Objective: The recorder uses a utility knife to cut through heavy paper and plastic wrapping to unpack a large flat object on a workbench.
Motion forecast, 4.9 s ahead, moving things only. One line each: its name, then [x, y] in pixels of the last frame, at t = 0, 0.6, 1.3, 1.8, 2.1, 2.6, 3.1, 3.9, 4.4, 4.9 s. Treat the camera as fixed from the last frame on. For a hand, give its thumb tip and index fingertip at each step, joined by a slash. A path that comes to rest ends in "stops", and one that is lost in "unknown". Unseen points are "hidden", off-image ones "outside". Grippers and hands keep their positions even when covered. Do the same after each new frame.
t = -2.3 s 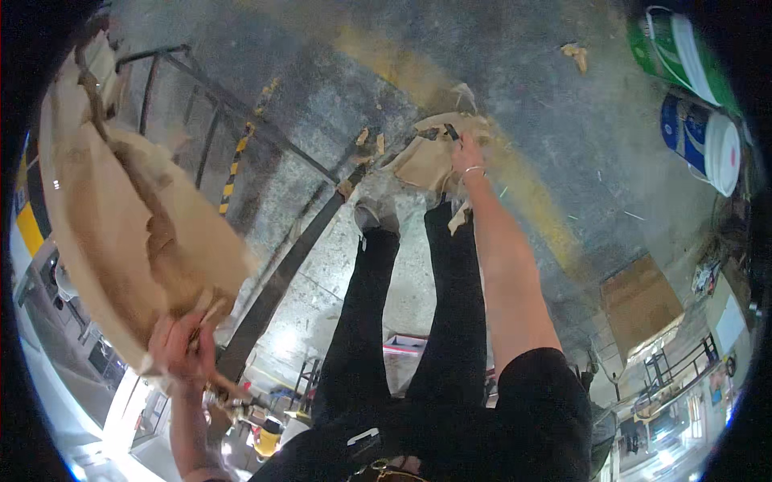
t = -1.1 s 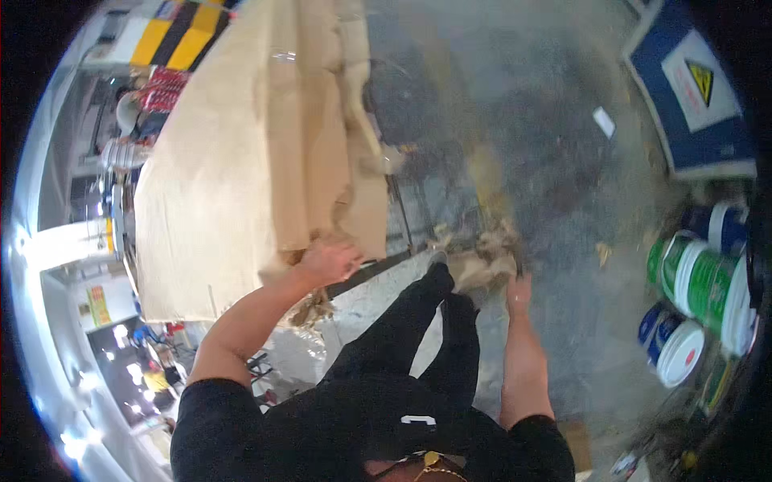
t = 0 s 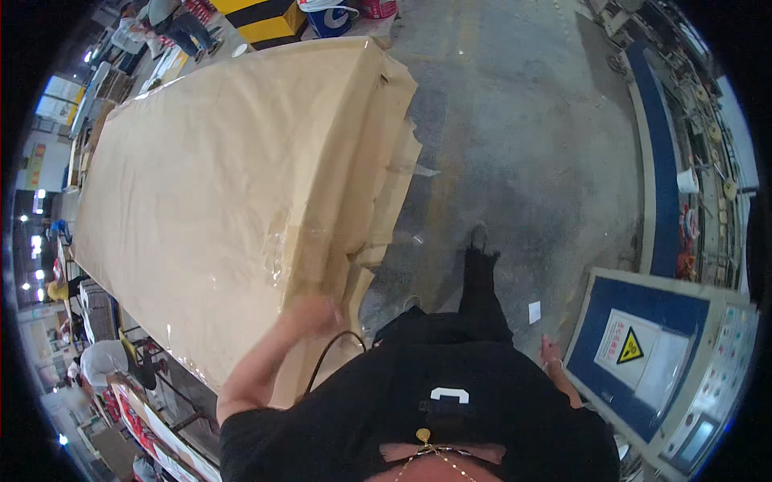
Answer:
utility knife: hidden [492, 102] [426, 61] [349, 63] [343, 58] [373, 94] [371, 106] [380, 94] [380, 76] [380, 79]
large brown paper covering: [229, 199] [229, 199] [167, 169] [171, 203] [169, 206] [172, 190] [170, 181] stops
left hand: [335, 323]/[329, 320] [373, 65]/[354, 46] [286, 47]/[287, 50] [267, 64]/[254, 72] [308, 50]/[311, 40] [348, 53]/[339, 56] [363, 68]/[354, 74] [370, 63]/[369, 63] stops
right hand: [539, 339]/[544, 344] [500, 104]/[498, 109] [432, 61]/[433, 66] [356, 57]/[358, 70] [338, 60]/[339, 66] [374, 90]/[381, 100] [377, 102]/[378, 110] [375, 91]/[381, 98] [374, 72]/[383, 80] [377, 76]/[383, 83]

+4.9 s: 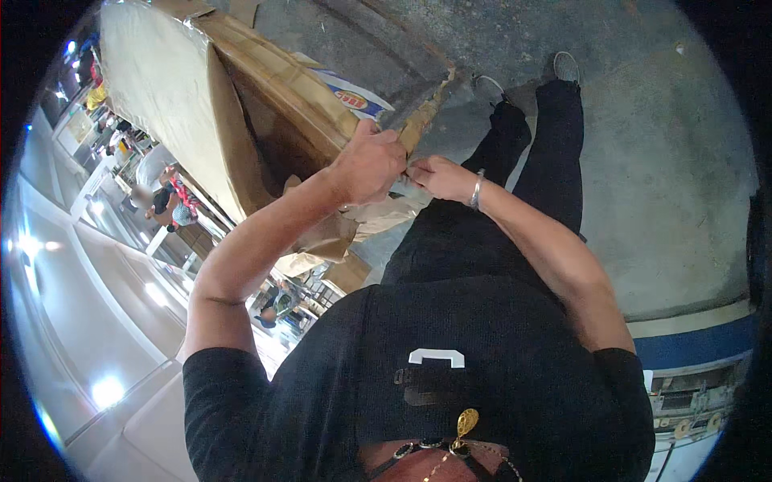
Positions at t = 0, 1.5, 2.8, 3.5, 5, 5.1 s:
utility knife: [405, 176] [402, 152] [377, 169] [430, 165] [401, 162] [422, 149]
large brown paper covering: [193, 108] [192, 118] [202, 156] [202, 160] [220, 179] [223, 182]
crumpled wad of taped brown paper: [415, 127] [415, 127] [415, 127] [415, 127] [407, 138] [408, 144]
left hand: [386, 175]/[389, 172] [387, 172]/[391, 165] [374, 198]/[372, 190] [375, 211]/[372, 196] [381, 199]/[380, 201] [376, 208]/[375, 209]
right hand: [404, 171]/[409, 179] [410, 160]/[412, 159] [394, 161]/[389, 156] [450, 166]/[442, 161] [424, 167]/[426, 164] [442, 152]/[443, 149]

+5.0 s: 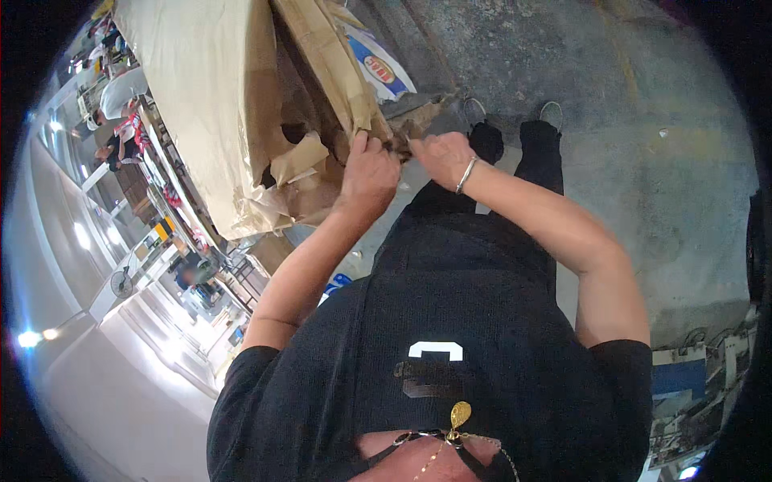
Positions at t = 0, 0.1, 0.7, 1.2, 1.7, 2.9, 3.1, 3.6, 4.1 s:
utility knife: [408, 142] [428, 137] [414, 130] [418, 125] [429, 122] [468, 120] [468, 127] hidden hidden
large brown paper covering: [223, 96] [226, 99] [226, 105] [228, 114] [249, 91] [202, 97] [211, 97] [223, 86] [227, 121]
crumpled wad of taped brown paper: [410, 124] [410, 130] [408, 130] [408, 134] [421, 125] [461, 116] [463, 117] [477, 114] [434, 116]
left hand: [382, 169]/[380, 171] [376, 176]/[373, 177] [402, 173]/[396, 154] [414, 169]/[413, 158] [430, 167]/[426, 152] [455, 138]/[443, 120] [456, 130]/[443, 116] [474, 134]/[468, 125] [449, 147]/[447, 139]
right hand: [429, 153]/[429, 151] [447, 145]/[447, 143] [429, 137]/[426, 133] [450, 135]/[451, 135] [444, 134]/[443, 132] [473, 121]/[468, 113] [474, 131]/[470, 118] [436, 114]/[443, 105] [444, 116]/[441, 104]

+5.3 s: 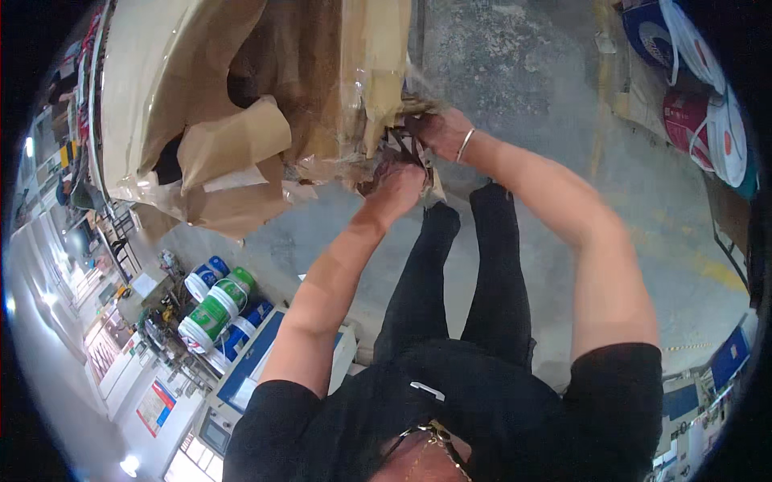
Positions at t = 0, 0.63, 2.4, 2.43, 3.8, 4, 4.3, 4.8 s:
utility knife: [404, 120] [489, 156] [362, 143] [354, 145] [331, 147] [326, 148] [352, 144] hidden
large brown paper covering: [199, 84] [176, 49] outside stops
crumpled wad of taped brown paper: [398, 154] [370, 149] [352, 140] [350, 140] [358, 136] [349, 135] [360, 136] [355, 142]
left hand: [408, 180]/[405, 179] [387, 195]/[383, 179] [345, 119]/[344, 114] [347, 119]/[346, 113] [357, 125]/[356, 115] [350, 123]/[351, 113] [359, 124]/[360, 115] [360, 102]/[356, 96]
right hand: [406, 128]/[401, 125] [492, 167]/[496, 167] [372, 145]/[360, 156] [368, 146]/[357, 157] [334, 145]/[328, 150] [325, 156]/[317, 159] [349, 143]/[342, 156] [369, 169]/[360, 176]

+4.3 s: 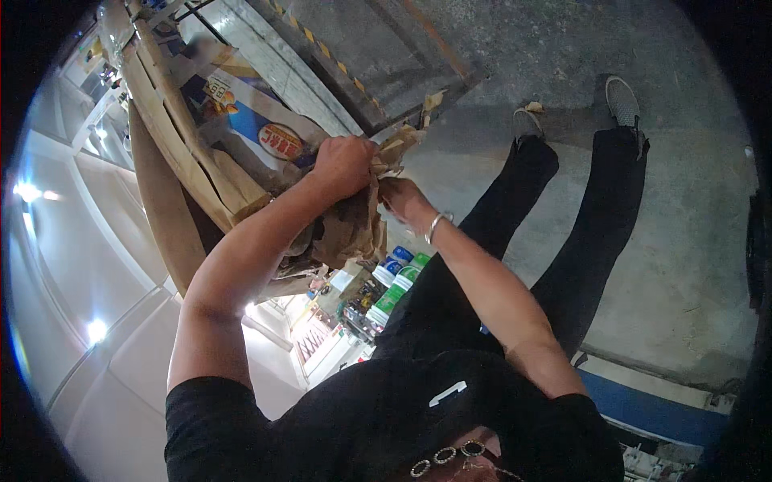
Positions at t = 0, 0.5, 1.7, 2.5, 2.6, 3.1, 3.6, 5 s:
utility knife: [379, 181] hidden [477, 167] [444, 142] [438, 135] [507, 141] [584, 157] [690, 76]
large brown paper covering: [169, 157] [169, 157] [169, 157] [169, 157] [169, 157] [169, 157] [169, 157] [151, 258]
crumpled wad of taped brown paper: [372, 178] [377, 181] [402, 161] [421, 175] [417, 170] [554, 72] [517, 176] [535, 238]
left hand: [363, 169]/[364, 158] [358, 145]/[355, 138] [385, 159]/[379, 159] [398, 160]/[398, 158] [407, 145]/[410, 142] [423, 141]/[426, 122] [437, 147]/[447, 143] [234, 252]/[229, 240]
right hand: [374, 183]/[375, 196] [372, 221]/[372, 227] [471, 172]/[466, 180] [421, 145]/[422, 147] [430, 137]/[428, 140] [593, 83]/[575, 77] [571, 162]/[563, 157] [619, 138]/[611, 75]

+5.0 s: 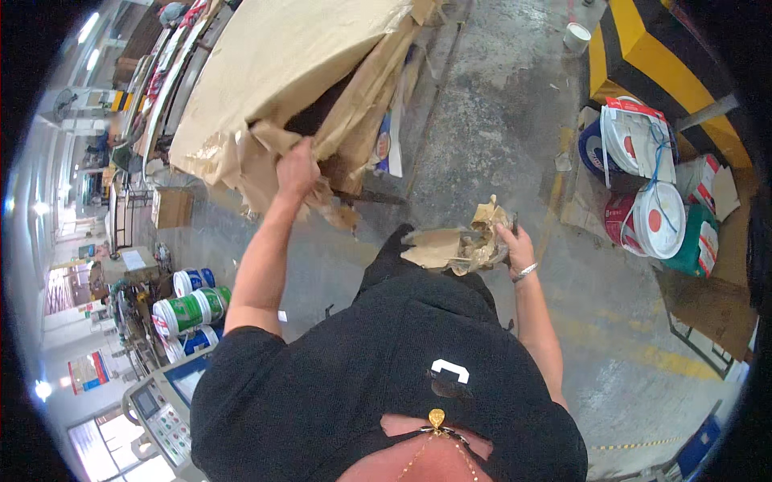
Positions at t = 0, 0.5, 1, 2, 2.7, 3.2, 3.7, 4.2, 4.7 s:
utility knife: [514, 224] [445, 148] hidden hidden hidden [389, 8] hidden hidden hidden
large brown paper covering: [283, 78] [293, 67] [319, 47] [184, 56] outside [313, 39] [333, 23] outside outside
crumpled wad of taped brown paper: [464, 245] [424, 159] [399, 144] outside [311, 71] [382, 21] outside outside outside
left hand: [308, 153]/[312, 145] [300, 116]/[306, 109] [319, 145]/[322, 134] [138, 51]/[145, 30] [169, 158]/[163, 155] [168, 137]/[162, 122] [198, 185]/[190, 187] [391, 221]/[371, 235] outside
right hand: [500, 225]/[499, 222] [423, 159]/[441, 147] [396, 134]/[397, 118] outside [313, 50]/[289, 32] [396, 19]/[376, 13] outside outside outside

